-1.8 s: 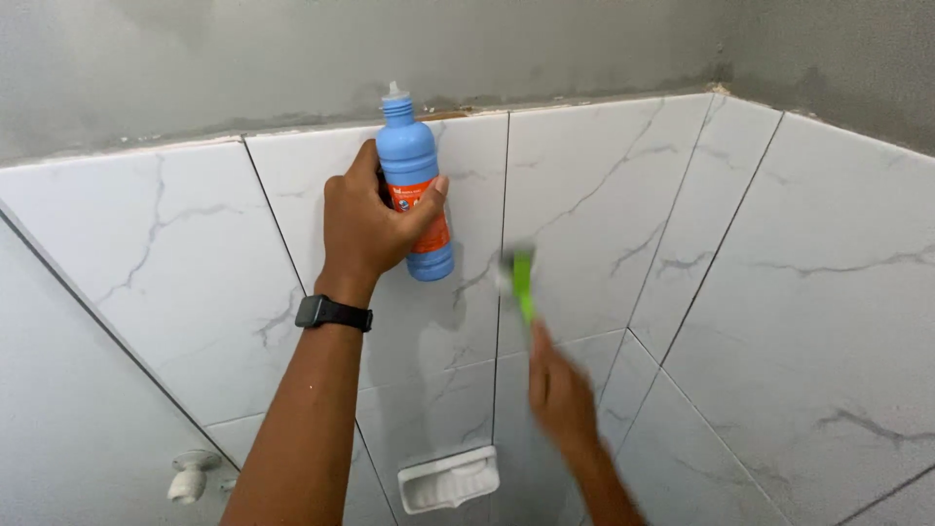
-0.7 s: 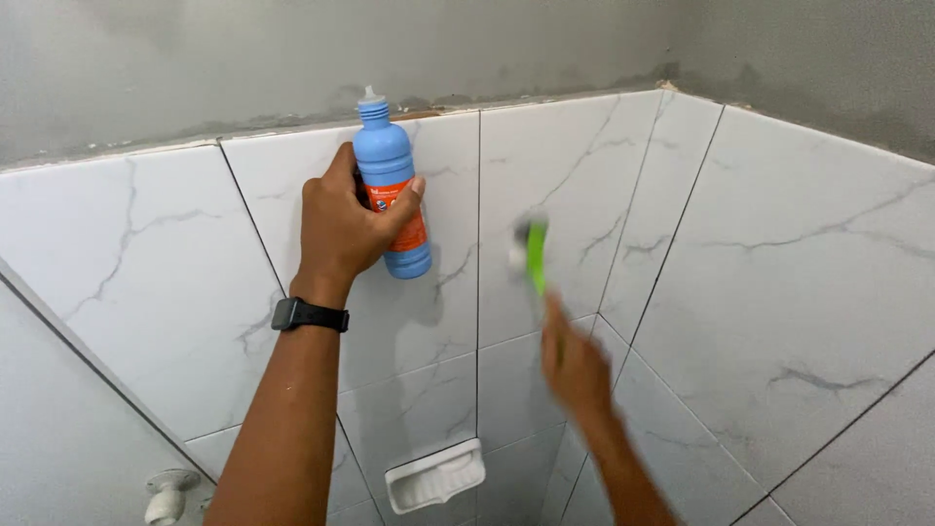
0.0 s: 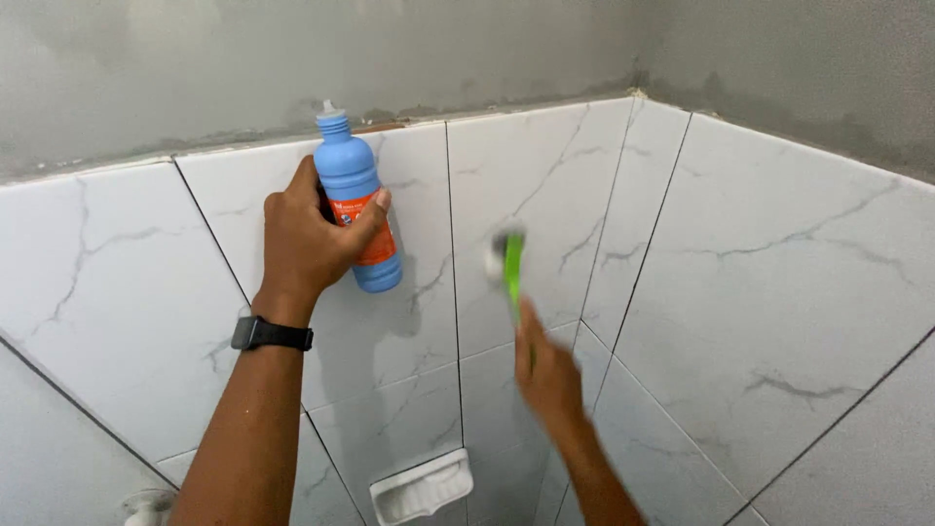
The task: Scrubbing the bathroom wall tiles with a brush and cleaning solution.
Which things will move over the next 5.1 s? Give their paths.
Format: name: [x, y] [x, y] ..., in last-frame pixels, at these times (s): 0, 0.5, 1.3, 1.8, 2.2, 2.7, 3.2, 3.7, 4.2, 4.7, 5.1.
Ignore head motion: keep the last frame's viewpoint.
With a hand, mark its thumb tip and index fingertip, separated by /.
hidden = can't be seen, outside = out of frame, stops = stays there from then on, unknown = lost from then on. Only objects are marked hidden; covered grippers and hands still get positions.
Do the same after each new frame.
blue cleaner bottle with orange label: [356, 200] [365, 197] [367, 189] [367, 190] [367, 195] [382, 204] [366, 204] [366, 204] [385, 212] [368, 215] [359, 214]
green scrub brush: [513, 266] [625, 125] [495, 131] [595, 133] [549, 151] [590, 309] [604, 201] [628, 111] [621, 186] [555, 313] [580, 170]
left hand: [386, 196]/[348, 176] [393, 192]/[354, 170] [398, 185]/[358, 161] [396, 187]/[356, 169] [395, 195]/[355, 182] [412, 204]/[372, 184] [401, 206]/[362, 180] [396, 204]/[358, 181] [416, 208]/[373, 198] [396, 216]/[357, 197] [391, 215]/[356, 191]
right hand: [518, 332]/[530, 293] [620, 192]/[632, 160] [518, 207]/[518, 167] [592, 198]/[604, 164] [556, 223]/[567, 182] [591, 355]/[599, 328] [607, 238]/[624, 206] [621, 173]/[634, 140] [625, 253]/[635, 220] [573, 366]/[576, 337] [587, 237]/[595, 203]

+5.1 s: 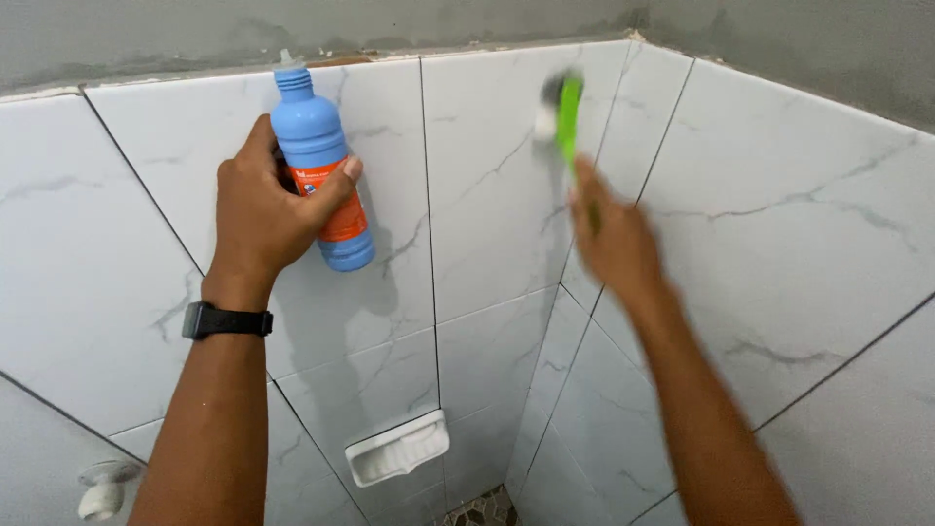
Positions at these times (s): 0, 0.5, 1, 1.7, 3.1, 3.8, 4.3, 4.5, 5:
blue cleaner bottle with orange label: [321, 168] [340, 187] [355, 188] [347, 186] [350, 191] [352, 187] [345, 188] stops
green scrub brush: [567, 120] [615, 96] [592, 233] [580, 200] [580, 146] [574, 126] [531, 276] [553, 108] [521, 264]
left hand: [358, 168]/[316, 140] [378, 187]/[329, 160] [388, 190]/[345, 165] [384, 182]/[333, 163] [385, 187]/[333, 166] [387, 183]/[334, 166] [378, 185]/[325, 169] stops
right hand: [573, 194]/[581, 157] [619, 164]/[626, 136] [612, 154]/[619, 123] [577, 251]/[587, 224] [583, 205]/[590, 173] [578, 198]/[587, 157] [537, 334]/[541, 300] [559, 186]/[570, 143] [531, 322]/[536, 287]

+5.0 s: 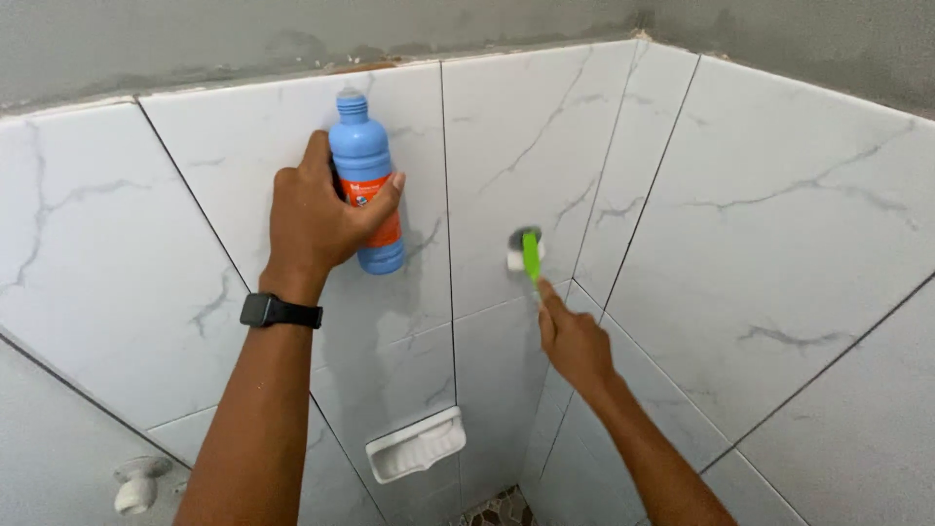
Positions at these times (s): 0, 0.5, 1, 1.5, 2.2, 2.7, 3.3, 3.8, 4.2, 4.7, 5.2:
blue cleaner bottle with orange label: [368, 181] [368, 192] [365, 193] [369, 190] [368, 192] [366, 192] [376, 186] [373, 191] [377, 194] [367, 215] [374, 231]
green scrub brush: [530, 257] [524, 191] [521, 108] [509, 219] [476, 172] [467, 270] [617, 84] [473, 235] [480, 104] [466, 325] [467, 369]
left hand: [399, 180]/[349, 162] [397, 185]/[347, 167] [397, 192]/[352, 171] [402, 189]/[356, 168] [403, 192]/[357, 172] [400, 187]/[355, 170] [410, 183]/[363, 168] [406, 192]/[357, 168] [409, 195]/[362, 174] [397, 218]/[355, 187] [399, 224]/[362, 184]
right hand: [541, 312]/[545, 279] [538, 260]/[542, 218] [532, 184]/[538, 142] [521, 282]/[523, 247] [494, 245]/[494, 203] [478, 330]/[481, 291] [612, 144]/[621, 110] [485, 298]/[492, 258] [489, 193]/[494, 147] [473, 374]/[479, 343] [473, 405]/[478, 376]

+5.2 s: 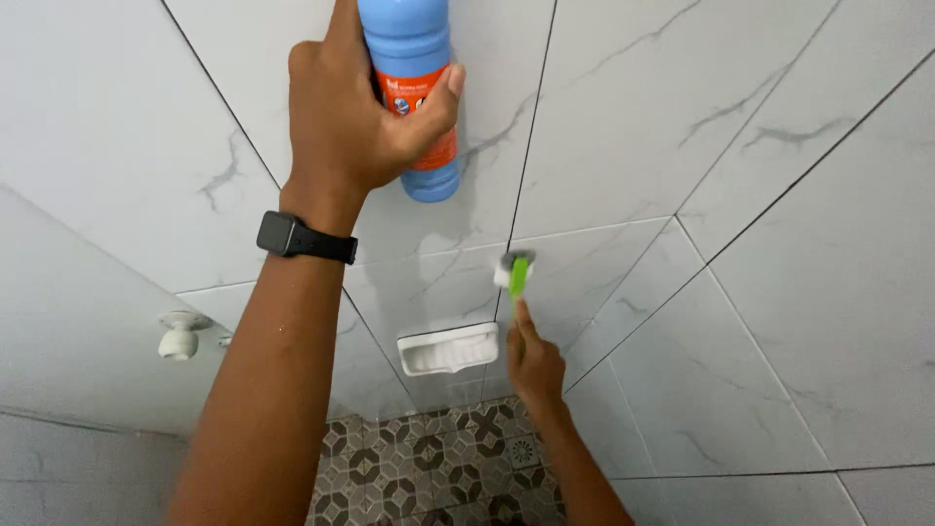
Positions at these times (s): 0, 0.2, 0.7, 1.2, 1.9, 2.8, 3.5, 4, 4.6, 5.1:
blue cleaner bottle with orange label: [415, 85] [418, 83] [407, 82] [428, 87] [408, 73] [417, 70] [405, 61] [401, 66] [408, 68] [409, 66]
green scrub brush: [517, 278] [545, 181] [519, 283] [568, 143] [566, 173] [541, 287] [595, 261] [604, 236] [650, 148] [743, 64]
left hand: [454, 78]/outside [467, 70]/[407, 14] [445, 77]/outside [462, 78]/[416, 37] [450, 74]/[396, 22] [460, 63]/outside [451, 63]/[390, 11] [447, 63]/[386, 25] [456, 66]/[392, 27] [457, 72]/[396, 21]
right hand: [516, 317]/[528, 288] [532, 246]/[551, 207] [519, 324]/[529, 294] [553, 221]/[580, 178] [556, 238]/[573, 201] [546, 328]/[552, 301] [599, 305]/[606, 278] [597, 282]/[609, 255] [626, 207]/[646, 169] [711, 139]/[742, 97]

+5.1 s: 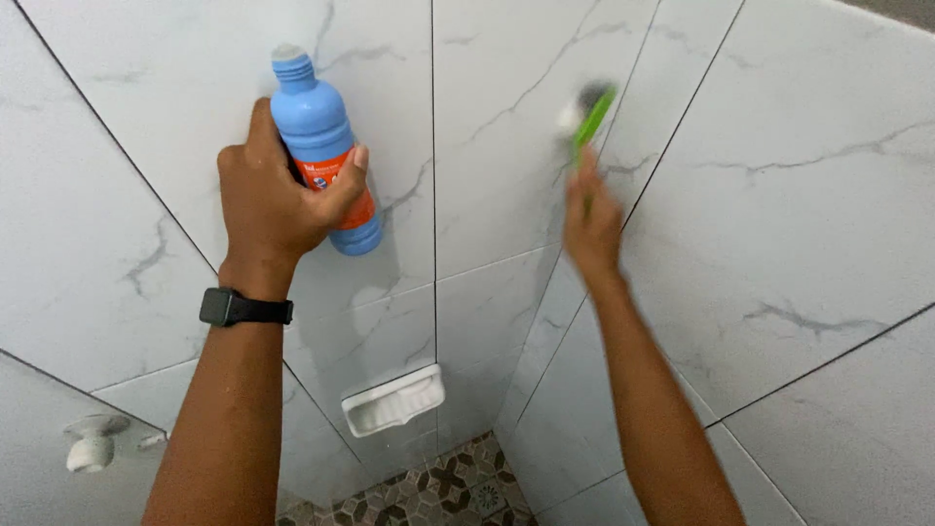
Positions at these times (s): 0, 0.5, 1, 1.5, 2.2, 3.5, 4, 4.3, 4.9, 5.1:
blue cleaner bottle with orange label: [324, 153] [325, 158] [319, 155] [317, 153] [392, 293] [381, 323] [367, 329] [369, 325] [378, 324] [382, 327]
green scrub brush: [590, 123] [555, 272] [563, 246] [645, 42] [630, 46] [565, 173] [509, 297] [562, 92] [548, 112] [525, 194]
left hand: [365, 154]/[309, 120] [367, 158]/[310, 137] [354, 151]/[303, 123] [350, 153]/[304, 124] [415, 281]/[380, 265] [397, 319]/[376, 302] [386, 326]/[368, 311] [389, 326]/[373, 310] [393, 322]/[378, 308] [397, 325]/[382, 311]
right hand: [582, 179]/[595, 146] [554, 310]/[558, 289] [555, 277]/[564, 252] [627, 110]/[640, 70] [613, 120]/[628, 82] [557, 224]/[571, 196] [512, 329]/[520, 306] [558, 183]/[570, 154] [541, 172]/[559, 133] [515, 246]/[534, 211]

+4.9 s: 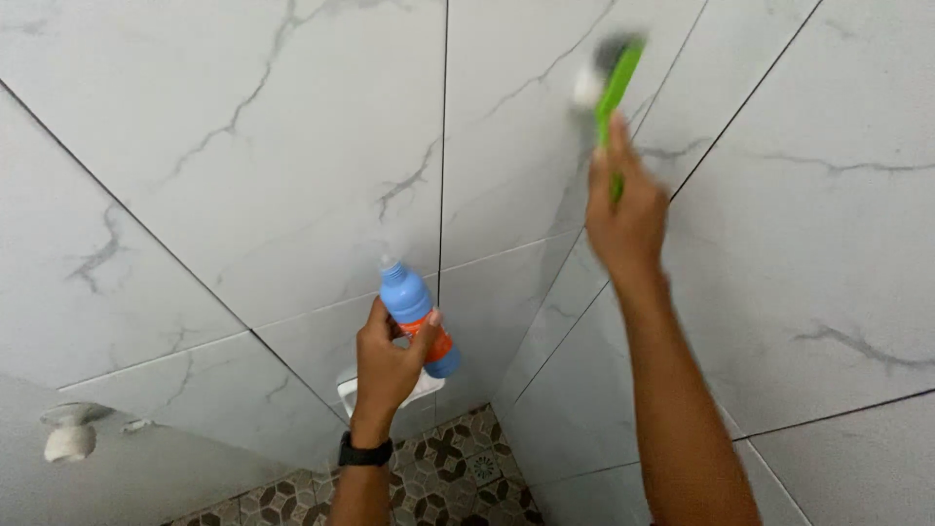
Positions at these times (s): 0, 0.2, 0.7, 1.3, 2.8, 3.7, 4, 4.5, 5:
blue cleaner bottle with orange label: [418, 319] [421, 320] [407, 336] [378, 337] [373, 339] [501, 206] [539, 124] [443, 175] [384, 251]
green scrub brush: [612, 91] [570, 178] [567, 112] [518, 119] [522, 153] [629, 170] [535, 227] [474, 193] [582, 156]
left hand: [435, 317]/[416, 301] [438, 319]/[420, 303] [421, 334]/[405, 316] [394, 332]/[375, 315] [387, 335]/[378, 318] [499, 238]/[473, 155] [552, 142]/[562, 108] [460, 224]/[417, 149] [411, 263]/[362, 228]
right hand: [598, 157]/[620, 114] [557, 234]/[579, 196] [557, 189]/[571, 150] [512, 196]/[531, 152] [522, 217]/[536, 175] [616, 209]/[627, 176] [531, 275]/[540, 240] [488, 250]/[497, 206] [568, 212]/[582, 179]

